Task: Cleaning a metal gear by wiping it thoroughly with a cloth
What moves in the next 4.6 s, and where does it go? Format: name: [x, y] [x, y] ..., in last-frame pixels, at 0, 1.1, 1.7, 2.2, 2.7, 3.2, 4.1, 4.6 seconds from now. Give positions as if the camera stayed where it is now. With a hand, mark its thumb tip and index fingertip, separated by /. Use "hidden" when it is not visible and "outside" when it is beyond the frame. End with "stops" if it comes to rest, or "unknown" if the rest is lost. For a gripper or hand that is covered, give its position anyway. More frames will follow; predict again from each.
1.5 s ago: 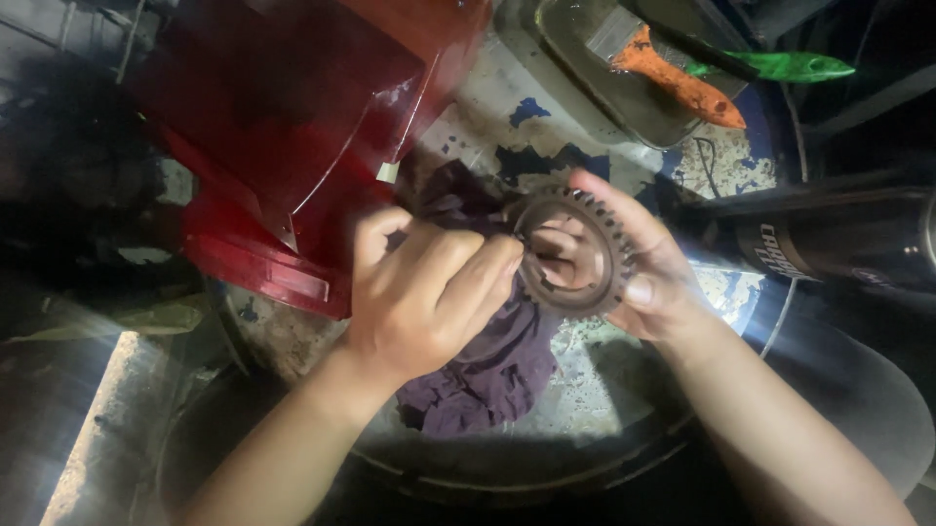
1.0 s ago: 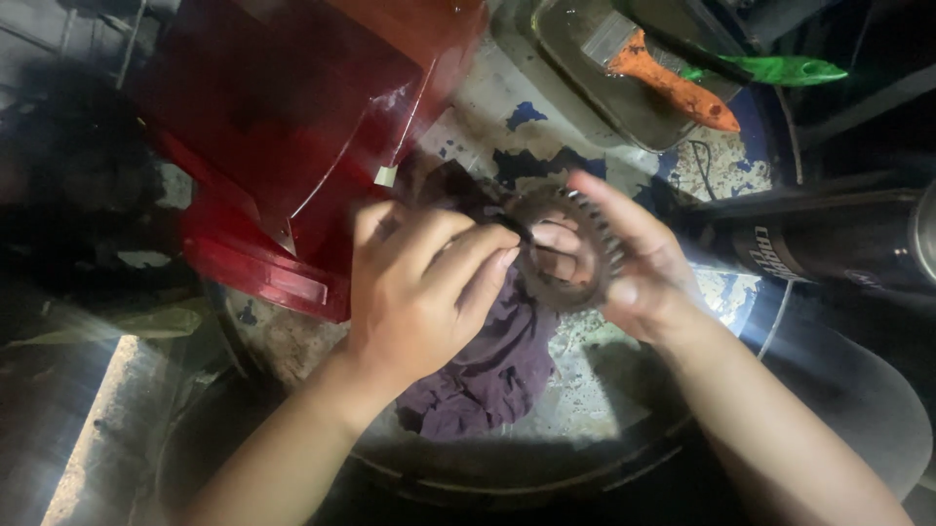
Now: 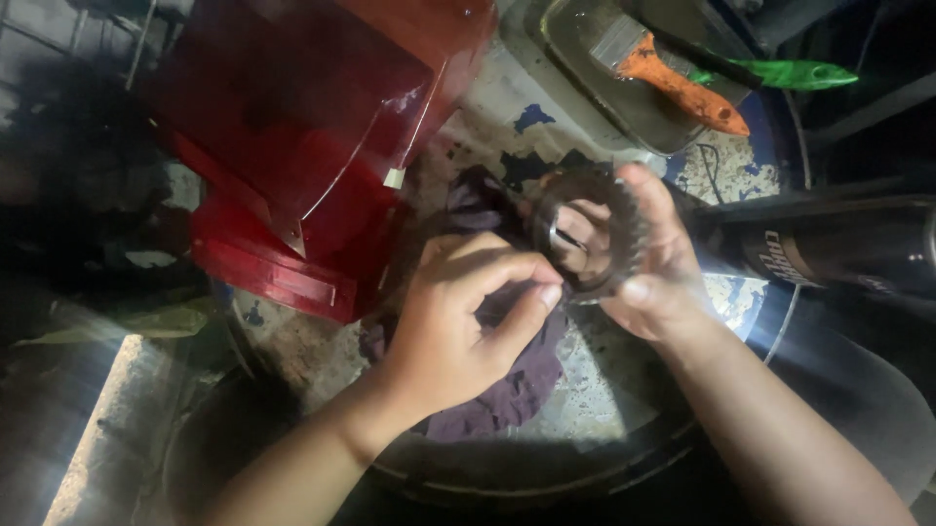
toothed metal ring gear: [586, 235] [588, 237] [568, 271] [595, 228] [611, 231] [588, 235] [598, 234] [583, 235]
left hand: [552, 286]/[550, 290] [536, 264]/[539, 268] [516, 251]/[517, 246] [548, 277]/[544, 275] [524, 264]/[556, 265] [521, 253]/[529, 244] [536, 263]/[539, 265] [516, 247]/[532, 253]
right hand: [619, 289]/[622, 174] [638, 274]/[611, 167] [613, 327]/[571, 216] [650, 263]/[610, 161] [688, 255]/[622, 159] [648, 264]/[594, 166] [654, 265]/[609, 165] [638, 262]/[595, 165]

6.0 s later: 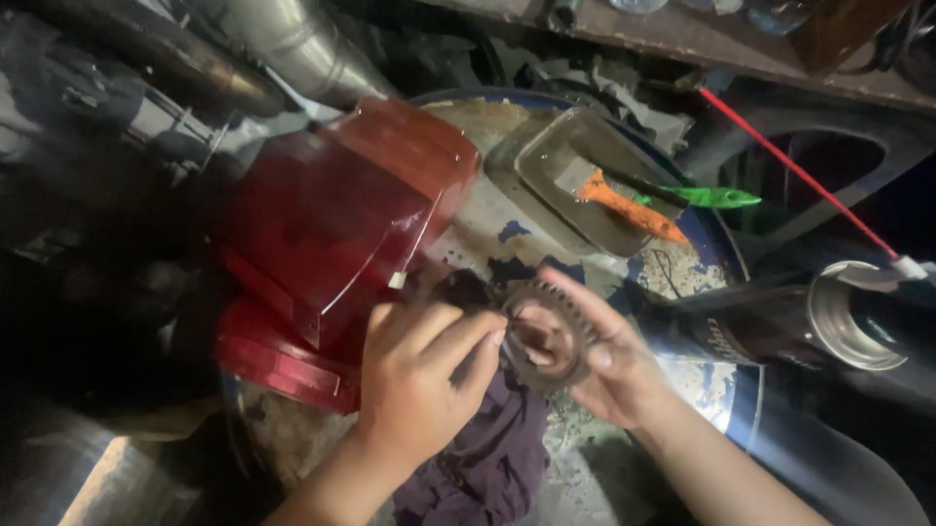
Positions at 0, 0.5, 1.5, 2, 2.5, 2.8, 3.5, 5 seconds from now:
toothed metal ring gear: [547, 335] [543, 338] [557, 329] [528, 356] [547, 340] [544, 331] [536, 338] [562, 317]
left hand: [491, 328]/[502, 330] [493, 330]/[502, 327] [510, 347]/[514, 357] [504, 350]/[509, 349] [528, 378]/[532, 378] [515, 362]/[521, 368] [518, 355]/[518, 348] [530, 365]/[531, 364]
right hand: [588, 358]/[538, 275] [586, 360]/[541, 280] [603, 353]/[556, 274] [547, 416]/[529, 322] [550, 401]/[557, 302] [531, 385]/[547, 305] [525, 399]/[540, 317] [605, 343]/[576, 263]

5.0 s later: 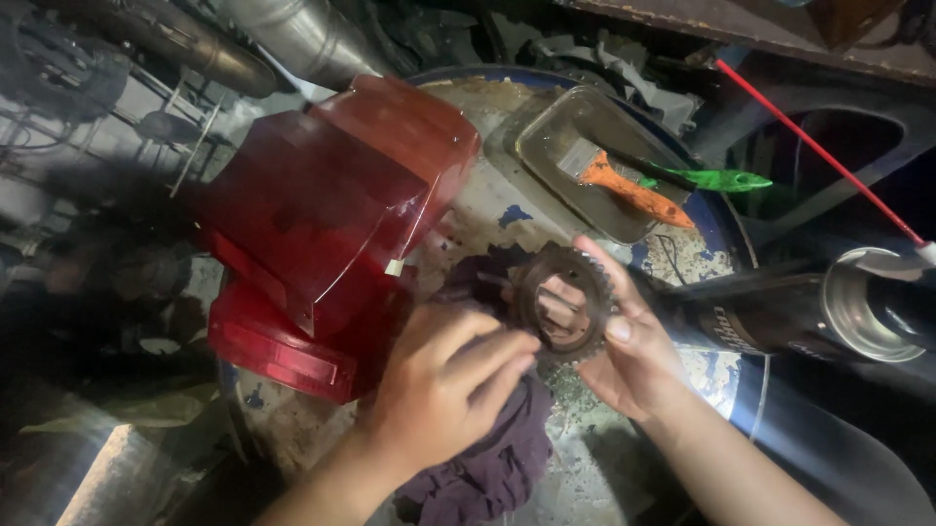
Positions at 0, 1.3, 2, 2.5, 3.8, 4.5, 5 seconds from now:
left hand: [530, 353]/[531, 352] [521, 367]/[540, 349] [533, 365]/[540, 358] [514, 361]/[535, 344] [533, 361]/[523, 347] [525, 359]/[535, 339] [549, 380]/[549, 350]
right hand: [608, 329]/[578, 246] [617, 326]/[577, 245] [615, 328]/[584, 246] [628, 323]/[583, 246] [623, 324]/[580, 250] [620, 324]/[580, 251] [610, 336]/[602, 252]

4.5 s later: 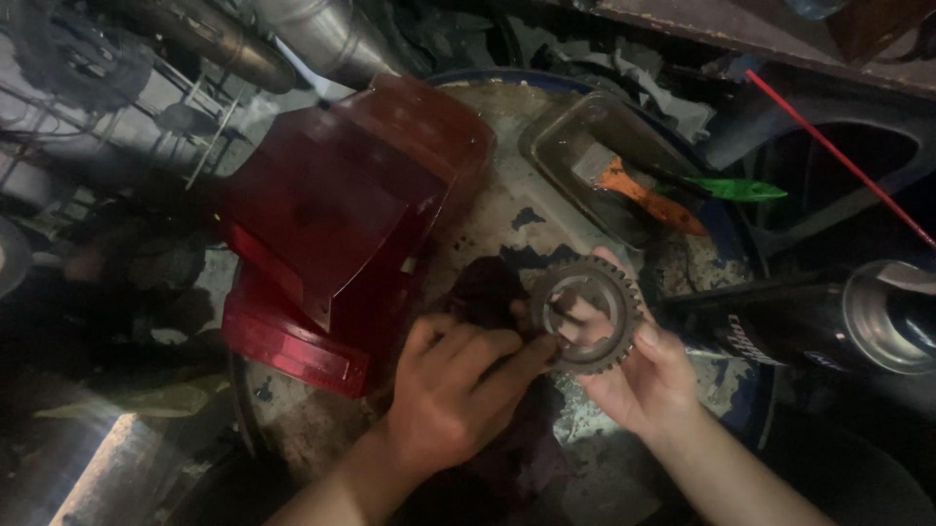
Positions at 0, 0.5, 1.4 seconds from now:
left hand: [540, 361]/[551, 341] [562, 383]/[563, 352] [525, 337]/[540, 316]
right hand: [635, 329]/[595, 256] [623, 341]/[616, 258] [642, 354]/[604, 261]

